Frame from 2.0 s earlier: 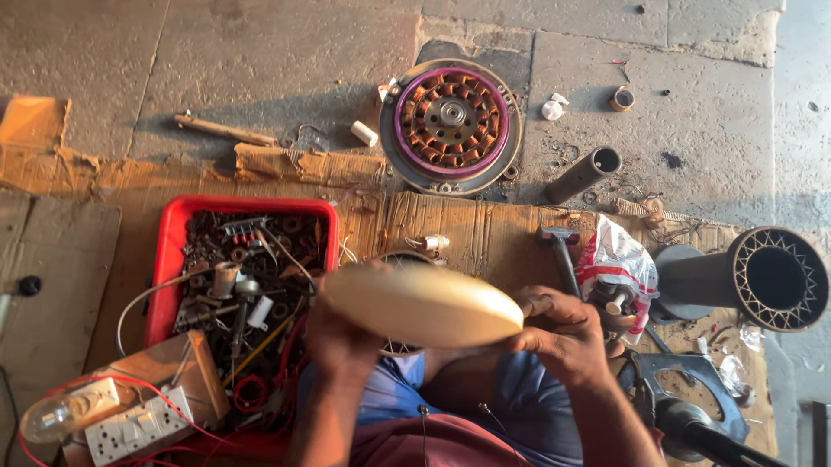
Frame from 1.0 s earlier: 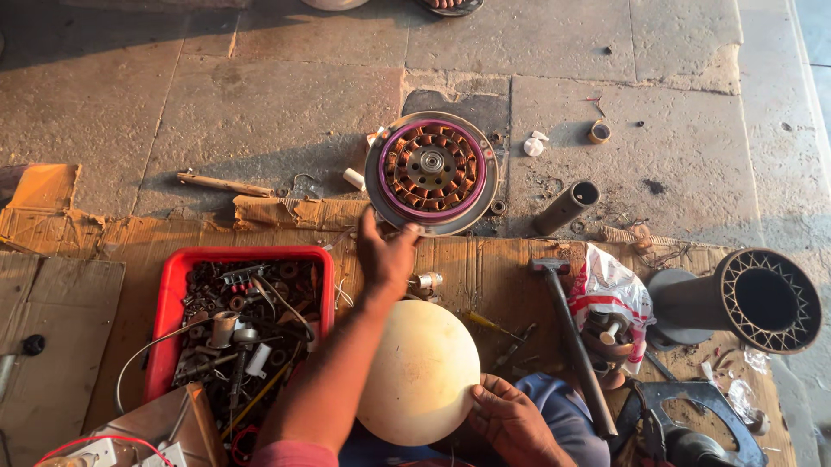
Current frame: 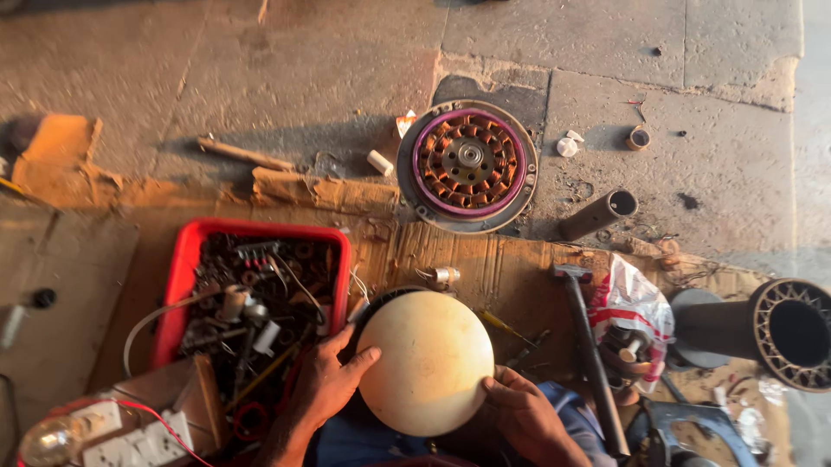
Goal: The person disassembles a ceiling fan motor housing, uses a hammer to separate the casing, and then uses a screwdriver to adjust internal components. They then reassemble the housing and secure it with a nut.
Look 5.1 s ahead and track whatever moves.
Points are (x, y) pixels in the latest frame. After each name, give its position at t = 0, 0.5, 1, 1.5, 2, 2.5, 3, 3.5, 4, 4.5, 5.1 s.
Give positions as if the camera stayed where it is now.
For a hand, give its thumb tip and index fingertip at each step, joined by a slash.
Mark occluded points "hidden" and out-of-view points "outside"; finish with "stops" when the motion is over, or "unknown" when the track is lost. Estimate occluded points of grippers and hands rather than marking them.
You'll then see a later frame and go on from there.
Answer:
cream domed fan cover: (425, 363) (433, 309) (470, 156) (469, 157) (469, 155) stops
metal hammer: (588, 348) (588, 348) (588, 348) (588, 348) (588, 348) (588, 348) (578, 308) (585, 316) (628, 209) (476, 142) (483, 140)
left hand: (377, 352)/(348, 327) (384, 333)/(372, 293) (428, 162)/(409, 143) (427, 165)/(409, 164) (497, 174)/(460, 115) (503, 180)/(458, 110) (496, 180)/(434, 97) (503, 178)/(427, 92) stops
right hand: (492, 376)/(479, 374) (511, 330)/(498, 323) (538, 165)/(531, 162) (535, 167)/(536, 167) (531, 164)/(535, 152) (563, 277)/(578, 295) (554, 360)/(582, 343) (581, 363)/(609, 338) (652, 323)/(667, 269) (534, 238)/(545, 179) (534, 239)/(542, 182)

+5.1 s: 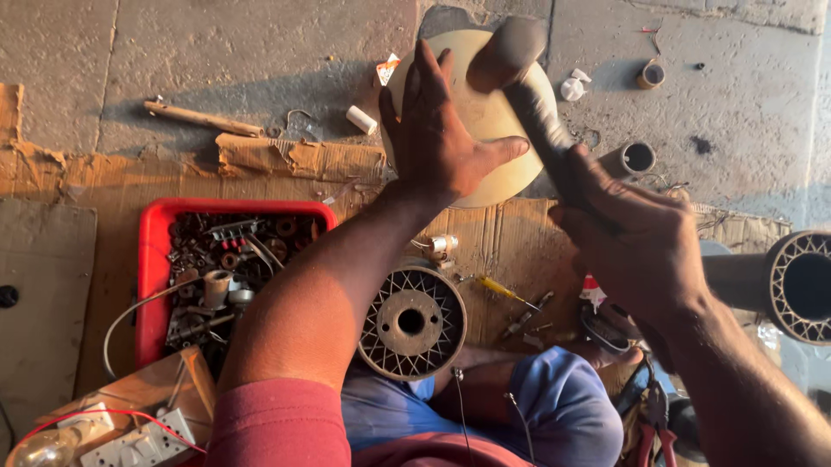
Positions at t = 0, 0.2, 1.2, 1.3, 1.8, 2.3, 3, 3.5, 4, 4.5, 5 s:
metal hammer: (561, 156) (541, 150) (576, 104) (577, 108) (545, 181) (578, 149) (517, 188) (547, 135) (592, 127) (586, 178) (529, 175)
left hand: (523, 149)/(418, 38) (519, 149)/(415, 41) (520, 147)/(408, 39) (520, 150)/(408, 44) (518, 153)/(405, 47) (506, 192)/(417, 47) stops
right hand: (559, 222)/(570, 155) (528, 187)/(532, 121) (572, 177)/(589, 103) (552, 172)/(584, 87) (546, 225)/(558, 159) (564, 214)/(587, 142) (526, 232)/(522, 166) (553, 193)/(562, 138) (585, 182)/(587, 156) (572, 233)/(591, 171) (516, 193)/(524, 119)

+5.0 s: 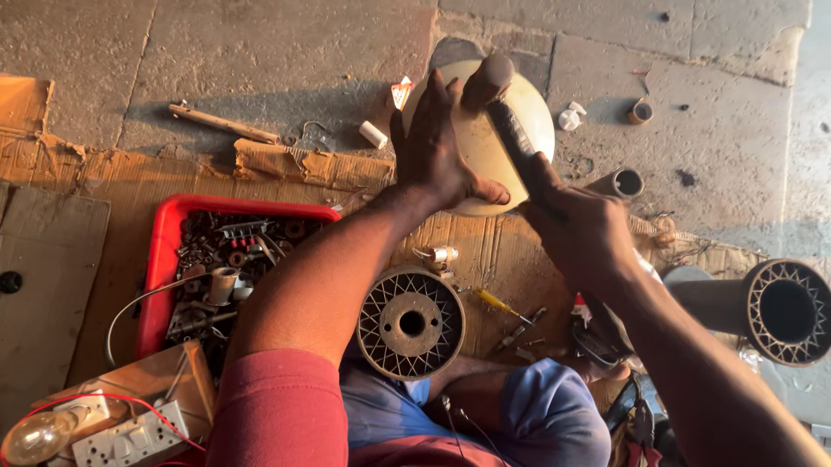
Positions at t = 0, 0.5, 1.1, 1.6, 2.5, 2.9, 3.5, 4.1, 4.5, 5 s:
metal hammer: (535, 175) (565, 192) (559, 185) (549, 184) (552, 205) (585, 193) (544, 203) (562, 154) (563, 172) (583, 217)
left hand: (504, 201)/(435, 73) (503, 196)/(434, 69) (508, 197)/(436, 66) (504, 205)/(441, 74) (450, 147)/(425, 132) (450, 155)/(441, 163) (453, 151)/(449, 158) (451, 146)/(448, 153) (450, 148)/(447, 158) (450, 145)/(447, 150)
right hand: (519, 201)/(529, 136) (556, 229)/(572, 180) (549, 232)/(568, 175) (542, 219)/(552, 166) (535, 225)/(556, 170) (574, 212)/(567, 197) (532, 231)/(542, 182) (550, 170)/(554, 155) (556, 183)/(561, 149) (570, 223)/(586, 176)

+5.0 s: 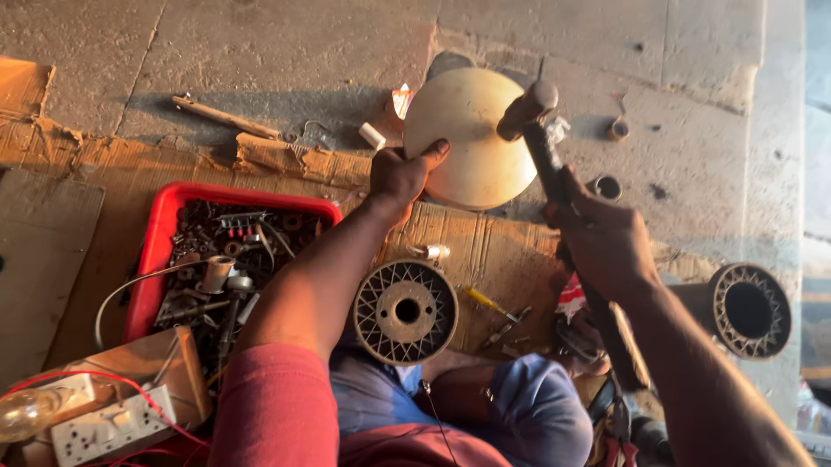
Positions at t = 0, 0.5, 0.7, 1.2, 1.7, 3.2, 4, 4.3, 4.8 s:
cream domed fan cover: (473, 139) (474, 138) (472, 138) (475, 138) (473, 138) (505, 304) (439, 363) hidden hidden
fan motor housing with stator and shaft: hidden hidden hidden hidden hidden (480, 248) (424, 303) (415, 300) (409, 307)
metal hammer: (566, 208) (540, 210) (556, 174) (597, 259) (515, 280) hidden (495, 286) stops
left hand: (447, 140)/(442, 146) (449, 144)/(443, 150) (446, 146)/(443, 153) (449, 141)/(443, 148) (427, 148)/(379, 134) (351, 169)/(380, 158) (360, 278)/(365, 262) (362, 281)/(352, 248) (353, 293)/(342, 261)
right hand: (555, 211)/(569, 171) (538, 234)/(548, 190) (541, 211)/(560, 157) (585, 270)/(613, 229) (501, 278)/(494, 250) (630, 210)/(574, 195) (475, 260)/(474, 251) (466, 270)/(460, 254) (426, 317)/(416, 291)

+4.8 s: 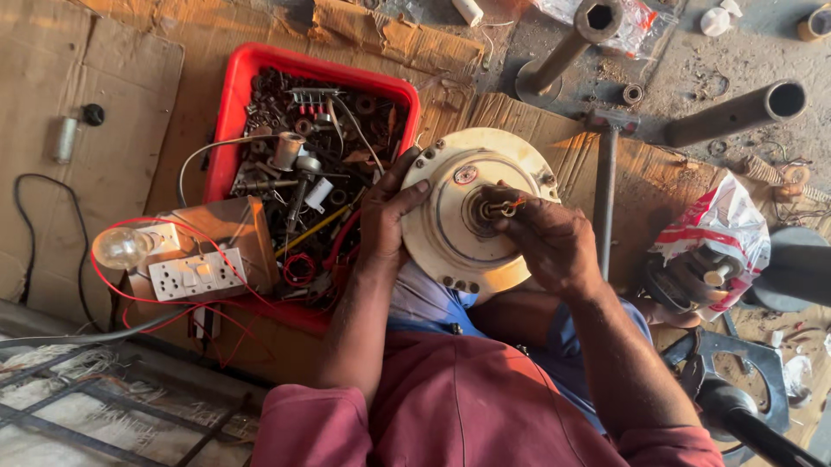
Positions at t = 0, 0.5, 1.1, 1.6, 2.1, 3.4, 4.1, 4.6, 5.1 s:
metal hammer: (605, 188) (605, 188) (608, 187) (616, 133) (621, 140) stops
yellow-handled screwdriver: (564, 222) (564, 222) (564, 222) (564, 222) (652, 192) (562, 232) stops
left hand: (421, 186)/(414, 150) (420, 192)/(414, 154) (419, 183)/(413, 148) (504, 240)/(462, 146) (513, 235)/(468, 149) (519, 231)/(464, 154) (518, 225)/(460, 155) (523, 219)/(417, 120) (521, 219)/(439, 139)
right hand: (499, 222)/(493, 193) (478, 234)/(516, 187) (598, 259)/(621, 235) (576, 214)/(580, 200) (663, 204)/(696, 155) (594, 268)/(581, 287) (570, 265)/(566, 278) (563, 247)/(558, 271) (569, 261)/(563, 281)

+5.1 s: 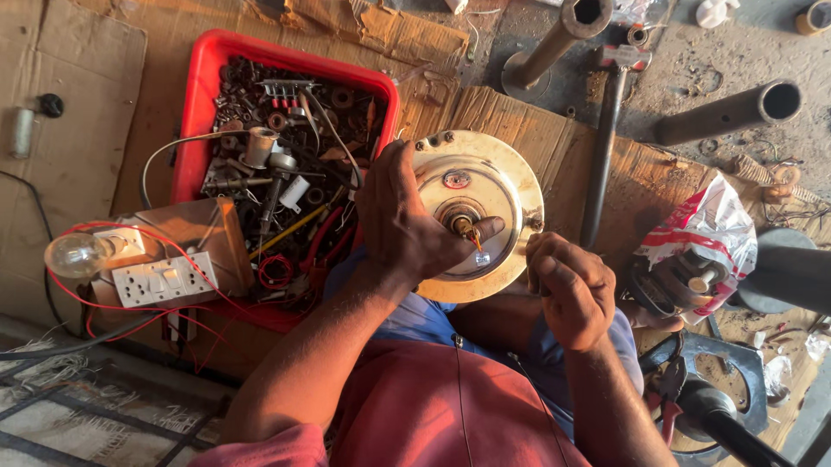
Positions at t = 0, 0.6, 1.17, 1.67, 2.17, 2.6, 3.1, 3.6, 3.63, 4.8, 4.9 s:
cream domed fan cover: hidden hidden hidden hidden (408, 201) (352, 232) (477, 240) (494, 277) (496, 279) hidden hidden
fan motor housing with stator and shaft: (458, 215) (458, 214) (456, 220) (450, 210) (367, 193) (325, 218) (440, 221) (465, 244) (467, 246) (500, 207) (495, 218)
yellow-handled screwdriver: (535, 240) (760, 262) hidden hidden hidden hidden hidden hidden hidden hidden hidden
dark plastic spool with lattice top: hidden hidden hidden hidden (457, 215) (618, 255) outside hidden hidden (817, 105) (817, 105)
left hand: (499, 223)/(412, 139) (480, 247)/(411, 128) (443, 257)/(406, 133) (467, 204)/(422, 138) (337, 158)/(362, 156) (323, 183)/(336, 186) (441, 191)/(432, 185) (474, 216)/(453, 231) (477, 217)/(458, 230) (484, 201)/(436, 175) (478, 213)/(431, 184)
right hand: (546, 269)/(541, 288) (690, 259)/(718, 257) (572, 395)/(572, 393) (558, 403)/(564, 392) (503, 264)/(502, 251) (721, 293)/(724, 271) outside (780, 248)/(762, 238) (753, 254)/(734, 244) (529, 215)/(530, 213) (525, 223)/(528, 219)

